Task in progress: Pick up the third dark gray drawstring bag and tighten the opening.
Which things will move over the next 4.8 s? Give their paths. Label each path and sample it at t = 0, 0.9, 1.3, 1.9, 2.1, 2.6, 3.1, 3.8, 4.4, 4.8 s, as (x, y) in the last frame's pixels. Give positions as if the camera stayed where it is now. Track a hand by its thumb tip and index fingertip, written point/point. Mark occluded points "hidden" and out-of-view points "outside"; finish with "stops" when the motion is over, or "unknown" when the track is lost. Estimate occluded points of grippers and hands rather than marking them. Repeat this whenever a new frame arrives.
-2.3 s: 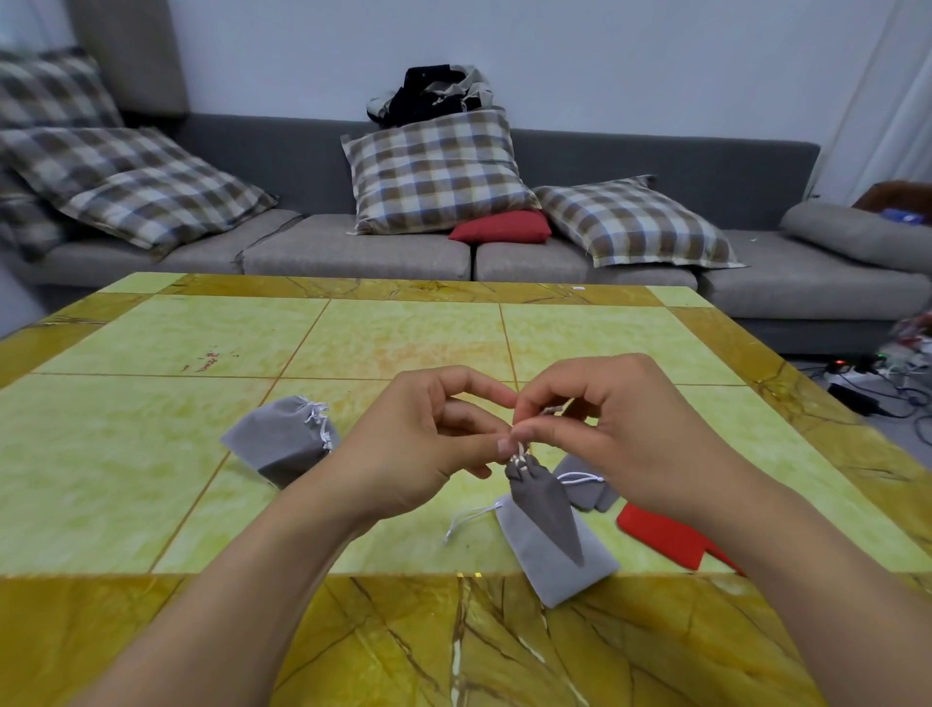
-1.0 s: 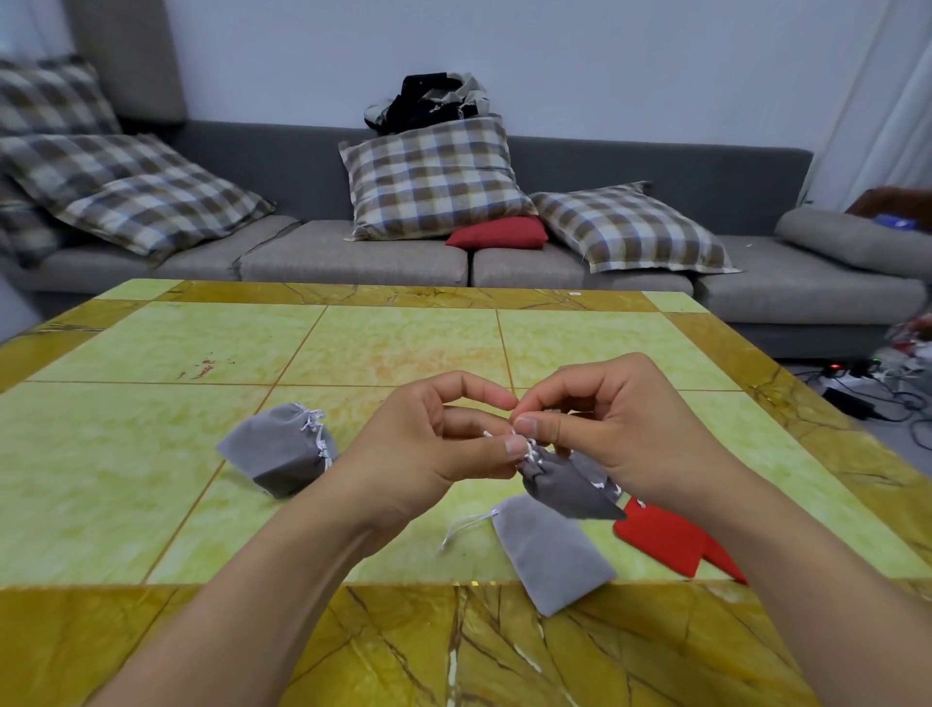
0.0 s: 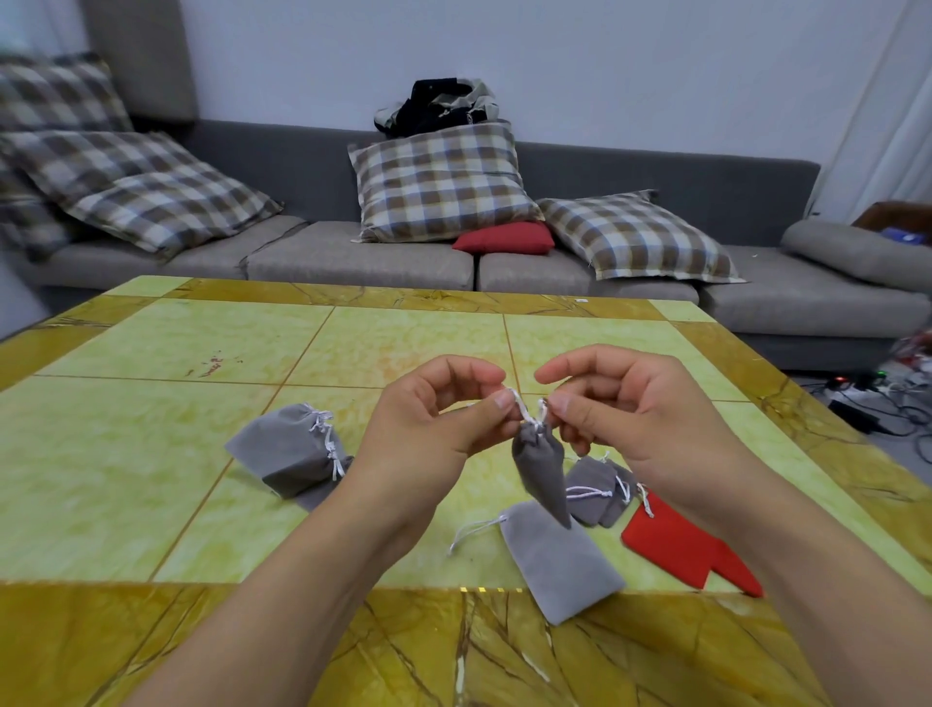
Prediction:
small dark gray drawstring bag: (540, 468) (543, 470) (545, 457) (524, 464) (513, 471) (510, 502) (528, 499) (562, 500) (555, 523) (583, 518)
left hand: (507, 400)/(505, 383) (518, 399)/(490, 440) (519, 372)/(524, 422) (516, 397)/(537, 407) (512, 404)/(542, 419) (528, 422)/(530, 426) (527, 427)/(514, 404) (533, 430)/(546, 423) (545, 446)/(547, 439) (554, 441)/(541, 387)
right hand: (555, 401)/(541, 388) (552, 393)/(528, 369) (544, 392)/(530, 387) (550, 389)/(544, 375) (535, 417)/(521, 396) (538, 418)/(539, 422) (543, 422)/(532, 409) (539, 421)/(551, 409) (549, 414)/(543, 396) (539, 416)/(546, 402)

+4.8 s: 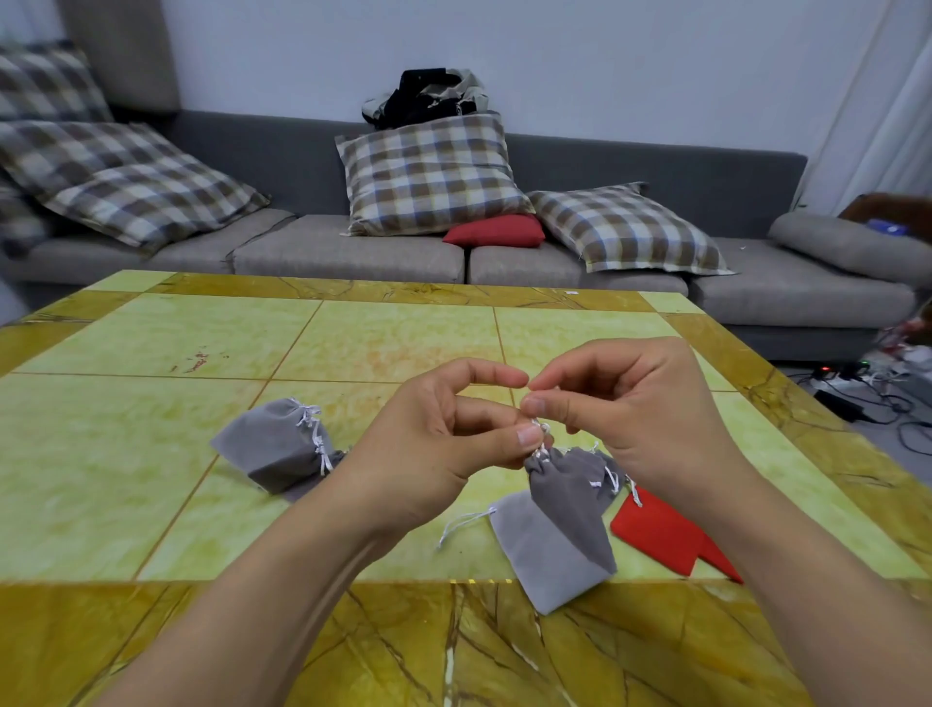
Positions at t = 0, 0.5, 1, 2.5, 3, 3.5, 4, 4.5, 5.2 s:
small dark gray drawstring bag: (569, 507) (539, 464) (512, 456) (512, 454) (532, 465) (528, 460) (523, 435) (530, 442) (535, 458)
left hand: (541, 432)/(528, 378) (515, 398)/(524, 366) (498, 383)/(508, 370) (495, 380)/(505, 374) (514, 400)/(528, 385) (513, 382)/(522, 373) (493, 372)/(503, 360) (504, 383)/(514, 369) (504, 399)/(515, 392)
right hand: (525, 406)/(533, 392) (534, 392)/(523, 391) (509, 410)/(499, 389) (503, 403)/(500, 395) (518, 408)/(519, 418) (524, 393)/(524, 404) (522, 383)/(530, 374) (520, 401)/(512, 396) (510, 418)/(523, 379)

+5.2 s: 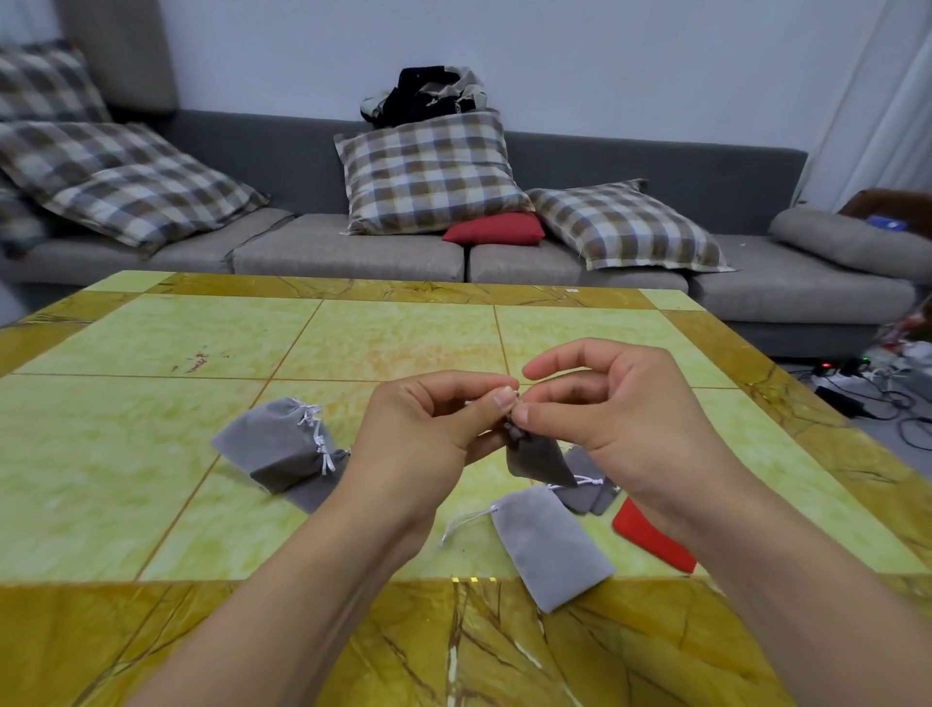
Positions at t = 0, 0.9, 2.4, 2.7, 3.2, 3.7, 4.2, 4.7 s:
small dark gray drawstring bag: (537, 456) (541, 457) (539, 417) (545, 435) (551, 427) (528, 454) (534, 434) (508, 421)
left hand: (505, 397)/(516, 389) (512, 398)/(524, 383) (510, 362)/(513, 336) (513, 371)/(519, 352) (508, 368)/(516, 345) (512, 371)/(518, 342) (525, 363)/(530, 357) (493, 351)/(502, 352)
right hand: (512, 415)/(525, 377) (527, 399)/(533, 373) (523, 377)/(518, 322) (516, 378)/(513, 319) (525, 370)/(533, 331) (525, 369)/(521, 349) (537, 348)/(531, 357) (527, 355)/(521, 358)

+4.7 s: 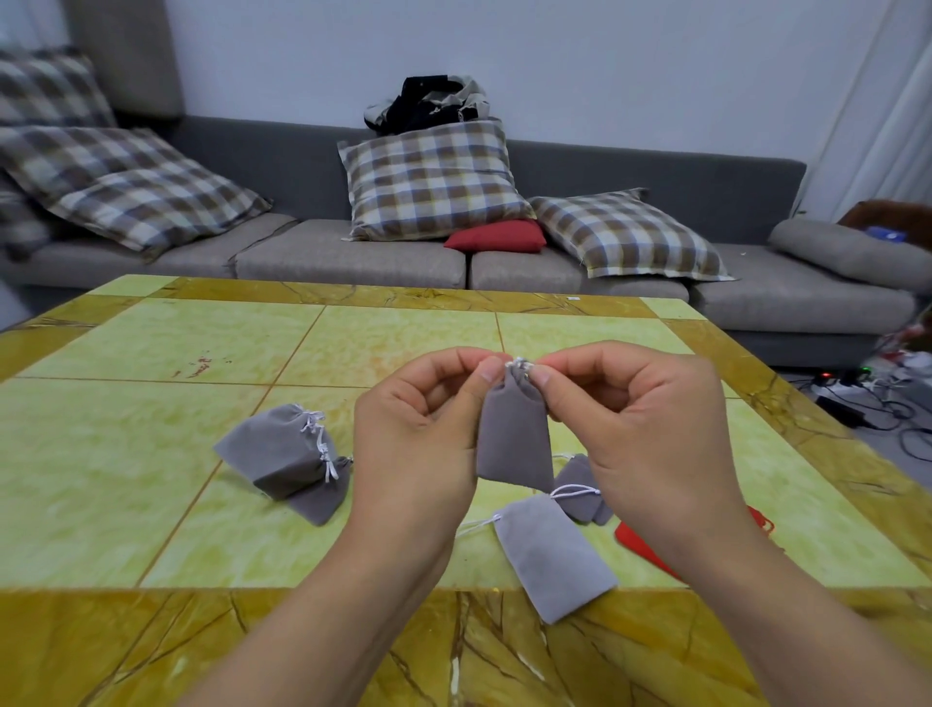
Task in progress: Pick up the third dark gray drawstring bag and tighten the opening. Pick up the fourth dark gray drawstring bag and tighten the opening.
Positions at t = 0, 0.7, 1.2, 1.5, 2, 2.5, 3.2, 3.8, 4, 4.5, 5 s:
small dark gray drawstring bag: (514, 431) (497, 424) (450, 434) (351, 497) (310, 503) stops
small dark gray drawstring bag: (578, 490) (578, 490) (578, 490) (578, 490) (591, 490) (602, 460) (544, 473) (531, 426) (521, 411) (536, 410) (531, 460)
small dark gray drawstring bag: (603, 513) (603, 513) (603, 513) (603, 513) (603, 513) (625, 470) (553, 481) stops
larger light gray drawstring bag: (553, 557) (553, 557) (553, 557) (553, 557) (564, 565) (573, 574) stops
left hand: (499, 361)/(508, 363) (479, 349)/(490, 355) (429, 431)/(440, 417) (344, 458)/(319, 455) (535, 570)/(521, 504) (441, 507)/(402, 468) (502, 400)/(510, 401) (439, 398)/(443, 418) (431, 366)/(444, 389) (456, 347)/(449, 365) (502, 383)/(515, 365)
right hand: (534, 365)/(527, 369) (546, 354)/(532, 367) (558, 391)/(547, 364) (567, 489)/(558, 466) (591, 463)/(607, 463) (588, 432)/(593, 415) (521, 427)/(514, 389) (570, 378)/(563, 374) (581, 367)/(572, 349) (585, 349)/(578, 319) (541, 378)/(525, 358)

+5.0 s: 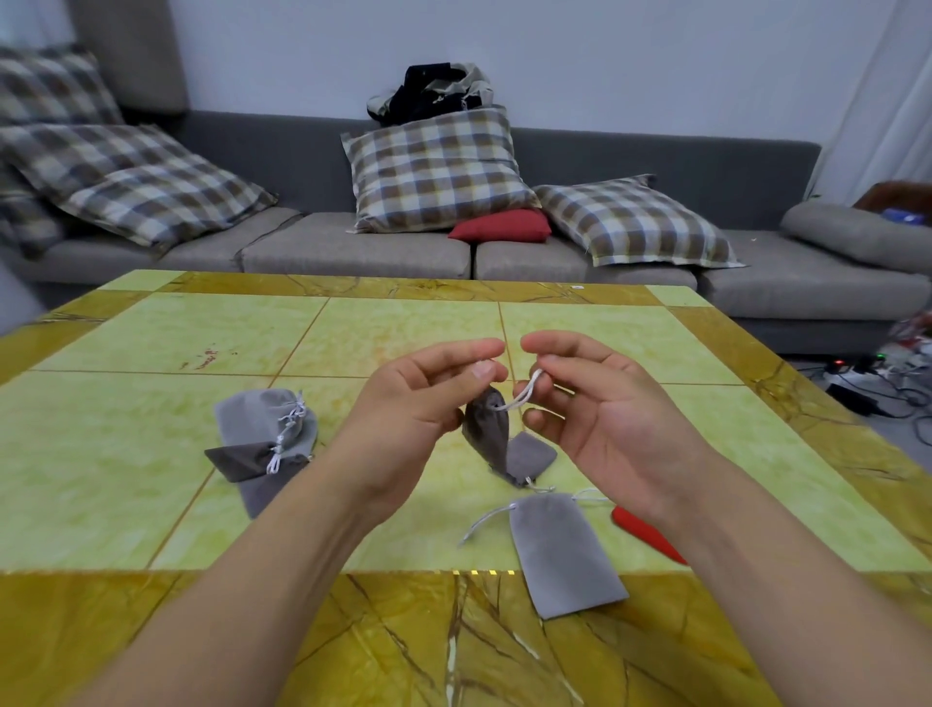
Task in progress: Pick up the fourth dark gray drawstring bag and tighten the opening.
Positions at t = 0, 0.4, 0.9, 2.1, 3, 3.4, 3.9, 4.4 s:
small dark gray drawstring bag: (486, 429) (490, 413) (512, 475) (515, 464) (500, 465) (515, 457) (518, 411) (529, 427)
left hand: (493, 368)/(508, 350) (462, 352)/(467, 316) (510, 378)/(533, 389) (499, 370)/(522, 396) (500, 382)/(503, 355) (503, 377)/(504, 353) (483, 369)/(492, 337) (484, 373)/(496, 389)
right hand: (533, 363)/(516, 343) (563, 346)/(555, 323) (533, 357)/(523, 347) (518, 387)/(509, 378) (510, 400)/(490, 386) (514, 391)/(509, 388) (557, 356)/(539, 355) (581, 351)/(599, 358)

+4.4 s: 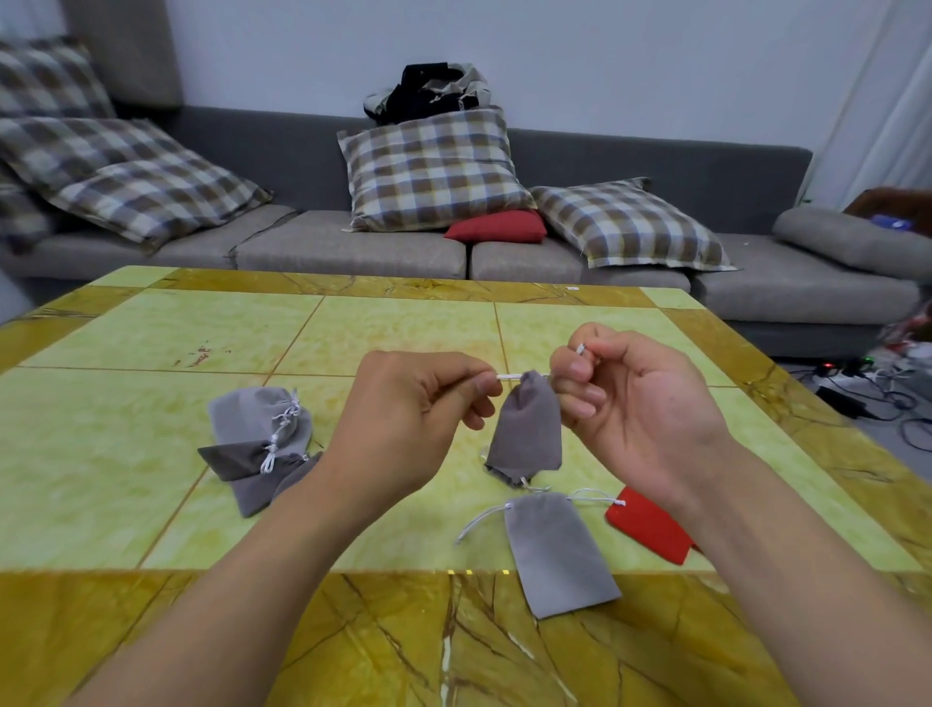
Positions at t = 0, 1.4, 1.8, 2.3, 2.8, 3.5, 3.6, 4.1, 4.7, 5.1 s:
small dark gray drawstring bag: (527, 427) (483, 442) (494, 421) (530, 455) (506, 450) (516, 468) (519, 467) (509, 473) (501, 491) (518, 523)
left hand: (482, 373)/(494, 389) (496, 368)/(526, 388) (478, 364)/(512, 372) (503, 400)/(523, 403) (502, 404)/(523, 409) (503, 413)/(501, 399) (501, 410)/(497, 392) (494, 403)/(499, 377) (504, 427)/(507, 376) (524, 450)/(517, 405)
right hand: (579, 351)/(596, 359) (515, 389)/(502, 410) (540, 375)/(533, 399) (542, 370)/(577, 392) (511, 408)/(504, 393) (512, 395)/(508, 395) (513, 394)/(507, 390) (511, 410)/(500, 394) (508, 417)/(510, 397) (513, 423)/(500, 409)

